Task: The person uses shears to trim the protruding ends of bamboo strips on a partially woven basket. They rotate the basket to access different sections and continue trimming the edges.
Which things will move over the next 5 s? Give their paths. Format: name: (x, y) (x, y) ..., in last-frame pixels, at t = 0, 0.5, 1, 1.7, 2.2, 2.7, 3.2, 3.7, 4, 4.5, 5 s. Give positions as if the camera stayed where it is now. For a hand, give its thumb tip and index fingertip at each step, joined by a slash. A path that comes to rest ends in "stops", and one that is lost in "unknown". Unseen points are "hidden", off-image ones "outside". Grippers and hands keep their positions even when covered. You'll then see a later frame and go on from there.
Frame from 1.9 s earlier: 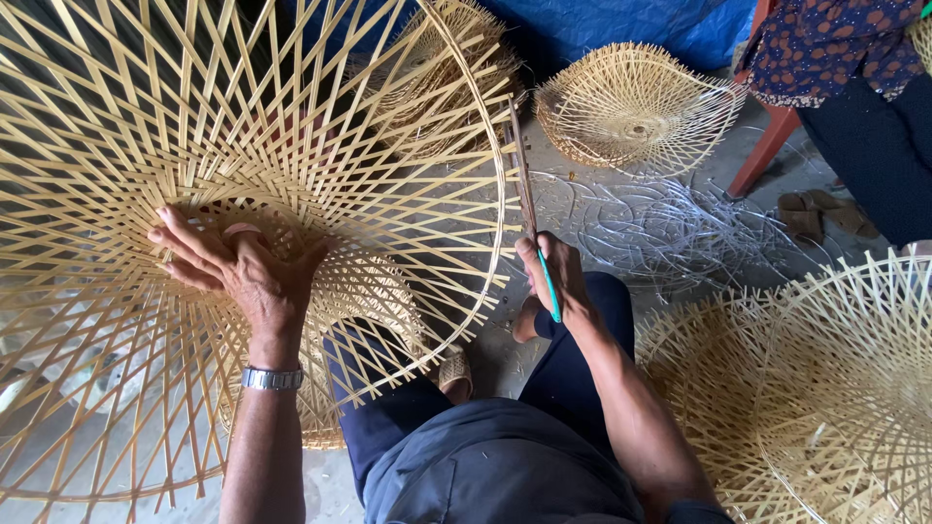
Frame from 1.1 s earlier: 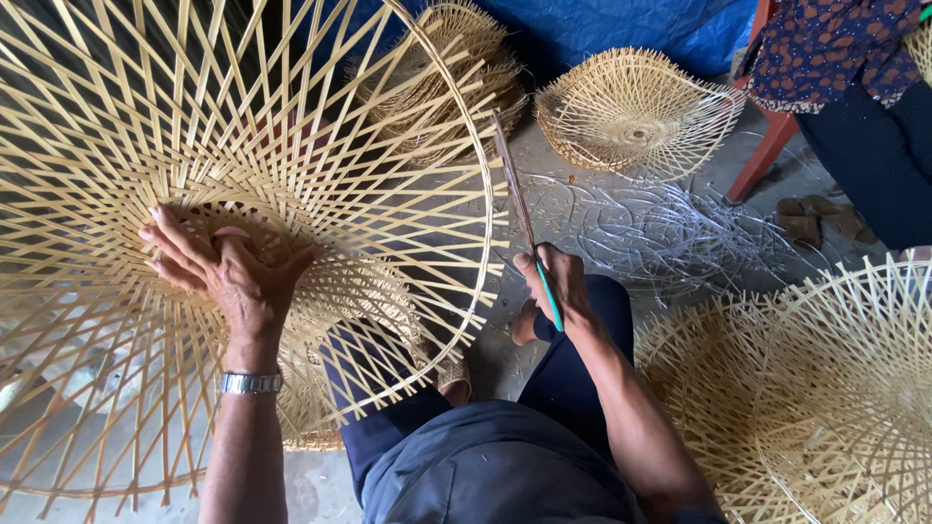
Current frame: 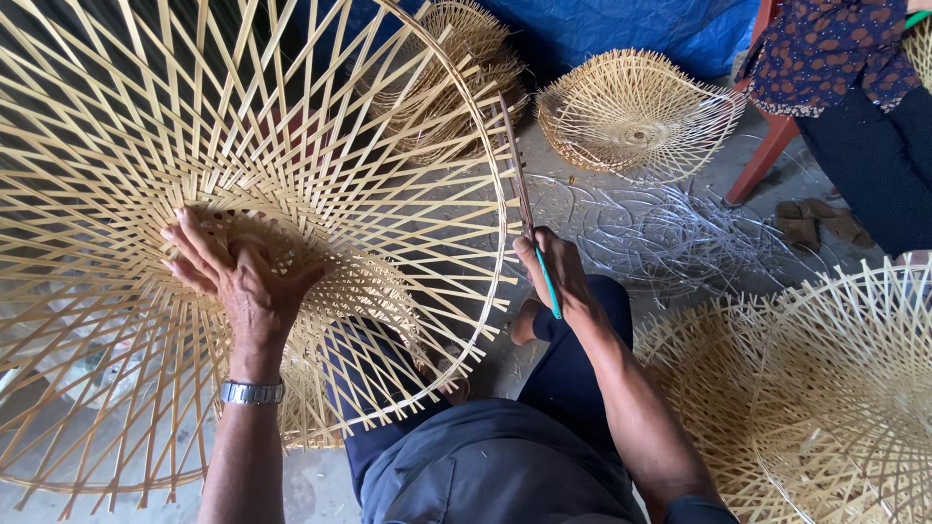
green-handled shears: (529, 227) (527, 227) (530, 226) (527, 225) (536, 261) (537, 238) (534, 233) (533, 239) (533, 242) (539, 302) (544, 321)
round woven bamboo basket: (240, 240) (243, 239) (245, 240) (250, 242) (266, 248) (265, 239) (264, 242) (265, 242) (262, 240) (243, 272) (253, 303)
left hand: (331, 278)/(254, 232) (328, 274)/(262, 248) (322, 286)/(261, 237) (322, 290)/(271, 244) (341, 277)/(286, 265) (333, 278)/(281, 255) (336, 283)/(286, 262) (333, 283)/(284, 260) (327, 282)/(279, 262) (322, 283)/(278, 281) (315, 286)/(262, 307)
right hand: (517, 239)/(527, 253) (517, 242)/(532, 255) (521, 241)/(527, 247) (520, 242)/(532, 258) (530, 281)/(522, 278) (529, 258)/(537, 251) (525, 248)/(532, 254) (521, 252)/(540, 268) (522, 260)/(542, 277) (546, 311)/(530, 343) (551, 327)/(540, 358)

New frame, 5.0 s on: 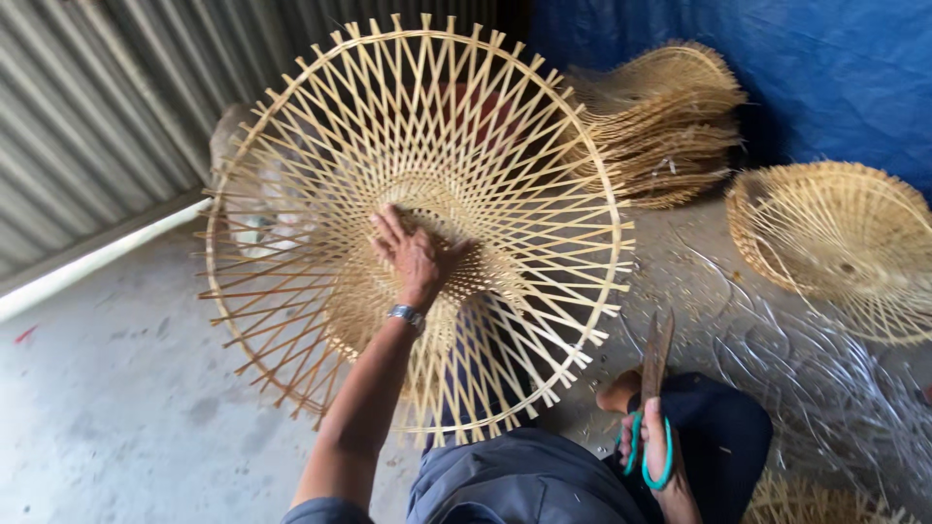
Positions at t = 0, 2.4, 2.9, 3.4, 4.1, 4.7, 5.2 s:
green-handled shears: (651, 393) hidden hidden hidden (599, 396) (598, 398) (590, 392)
round woven bamboo basket: (418, 233) (378, 309) (393, 317) (390, 305) (384, 283) (356, 226) (375, 273)
left hand: (475, 246)/(424, 240) (366, 274)/(371, 315) (426, 284)/(412, 303) (363, 356)/(313, 369) (325, 311)/(331, 314) (302, 244)/(308, 241) (351, 338)/(341, 334)

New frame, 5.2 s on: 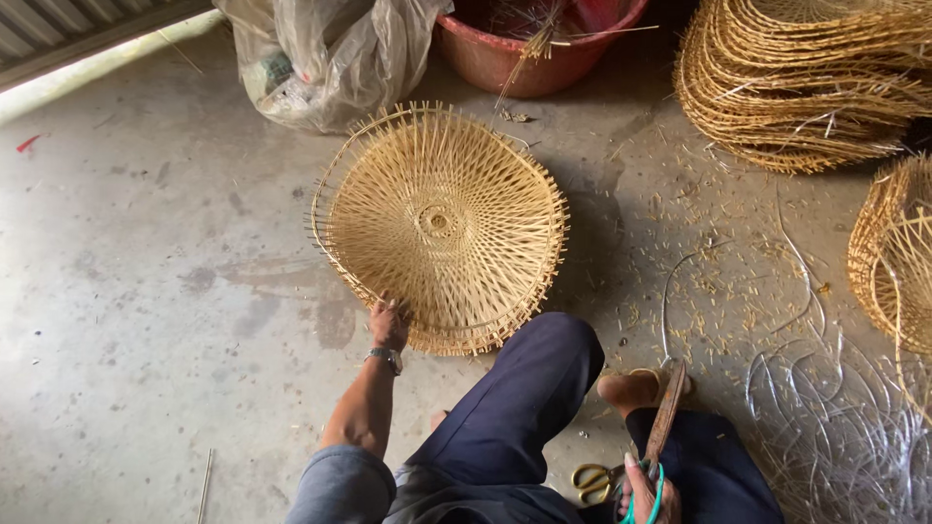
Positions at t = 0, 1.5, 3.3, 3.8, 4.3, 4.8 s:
green-handled shears: (654, 448) outside hidden hidden outside (829, 498)
round woven bamboo basket: (438, 223) (469, 312) stops
round woven bamboo basket: hidden outside hidden (798, 391) (685, 192) (632, 221)
left hand: (395, 286)/(385, 273) (576, 292)/(574, 274) outside/(895, 494) (769, 306)/(779, 296) (650, 232)/(695, 212) (562, 232)/(581, 216)
right hand: (624, 452)/(625, 475) outside unknown

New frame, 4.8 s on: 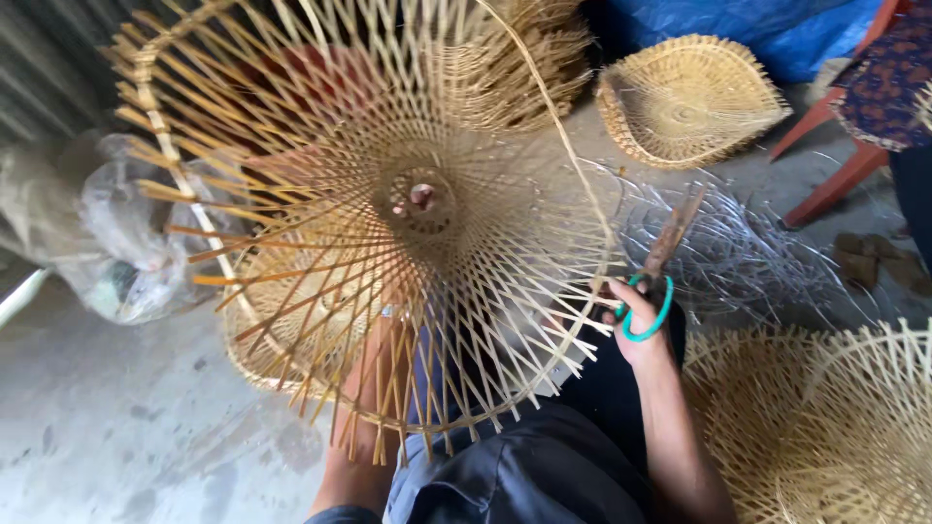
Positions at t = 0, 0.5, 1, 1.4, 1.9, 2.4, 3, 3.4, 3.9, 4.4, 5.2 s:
green-handled shears: (654, 266) (642, 269) (637, 264) (632, 266) (628, 272) (601, 279) (584, 281) (656, 300) (596, 318) (655, 263) (620, 246)
round woven bamboo basket: (419, 198) (421, 232) (420, 234) (423, 241) (432, 242) (437, 243) (438, 228) (365, 153) (304, 150) (298, 171) (289, 180)
left hand: (373, 227)/(383, 214) (321, 321)/(323, 317) (274, 256)/(256, 219) (496, 253)/(460, 217) (464, 236)/(437, 199) (483, 262)/(454, 225) (500, 260)/(459, 201) (446, 197)/(389, 122) (417, 171)/(315, 104) (416, 193)/(316, 132) (419, 189)/(314, 142)
right hand: (617, 284)/(629, 284) (599, 294)/(612, 283) (594, 290)/(609, 278) (586, 297)/(603, 284) (584, 295)/(595, 295) (567, 310)/(584, 301) (558, 316)/(576, 306) (610, 317)/(621, 309) (577, 345)/(584, 340) (638, 274)/(618, 289) (619, 265)/(599, 286)

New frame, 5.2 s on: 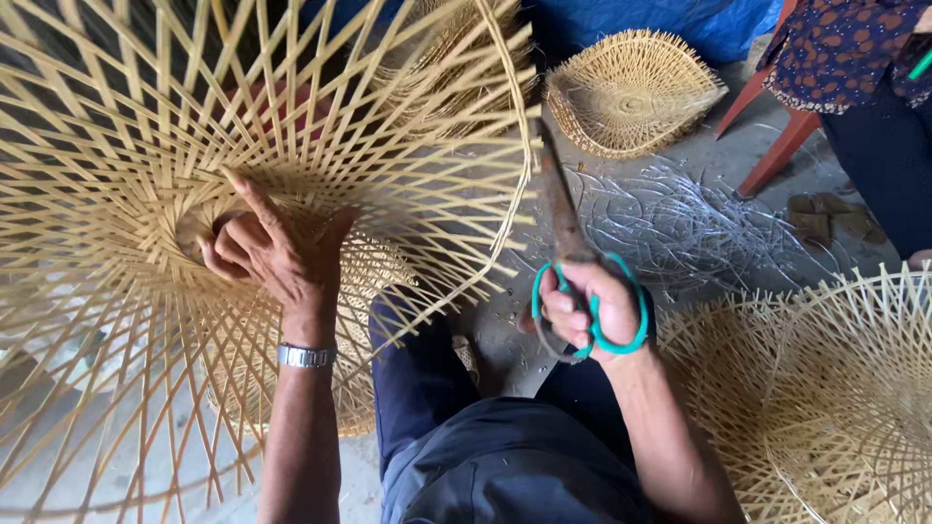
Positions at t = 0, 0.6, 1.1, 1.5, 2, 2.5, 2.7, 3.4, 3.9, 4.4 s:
green-handled shears: (572, 247) (565, 262) (595, 280) (568, 293) (563, 204) (563, 210) (564, 208) (553, 281) (571, 268) (575, 241)
round woven bamboo basket: (218, 226) (201, 234) (187, 218) (195, 224) (242, 238) (264, 242) (260, 245) (227, 248) (231, 241) (262, 218)
left hand: (361, 217)/(235, 183) (351, 214)/(235, 180) (324, 204)/(193, 175) (323, 197)/(194, 178) (376, 222)/(252, 182) (394, 231)/(268, 188) (393, 234)/(263, 194) (351, 233)/(212, 205) (359, 238)/(225, 199) (383, 257)/(285, 175)
right hand: (574, 267)/(558, 291) (572, 274)/(557, 301) (572, 306)/(573, 304) (545, 311)/(544, 306) (520, 219)/(545, 224) (528, 224)/(545, 221) (525, 228)/(544, 219) (546, 297)/(543, 308) (564, 289)/(560, 283) (566, 258)/(564, 255)

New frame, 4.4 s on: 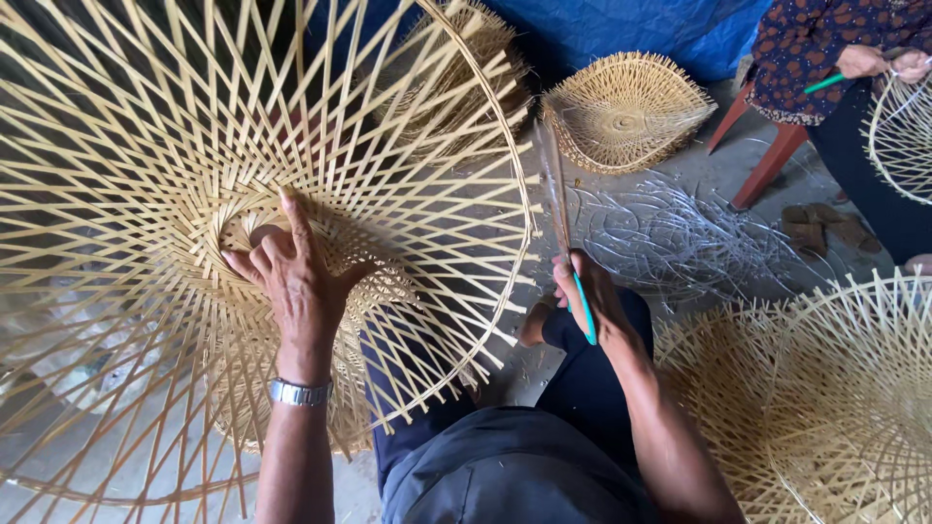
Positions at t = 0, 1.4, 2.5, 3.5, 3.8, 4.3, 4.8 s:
green-handled shears: (565, 247) (560, 246) (562, 254) (593, 210) (592, 204) (583, 209) (582, 217)
round woven bamboo basket: (258, 237) (281, 243) (290, 248) (296, 192) (305, 176) (320, 197) (327, 207)
left hand: (377, 271)/(278, 195) (384, 303)/(314, 210) (386, 316)/(328, 219) (381, 271)/(332, 165) (380, 265)/(346, 155) (384, 286)/(364, 176) (385, 297)/(371, 187)
right hand: (557, 264)/(555, 261) (552, 263)/(554, 274) (551, 267)/(557, 280) (582, 231)/(581, 227) (580, 223)/(582, 225) (570, 227)/(579, 225) (567, 234)/(583, 250)

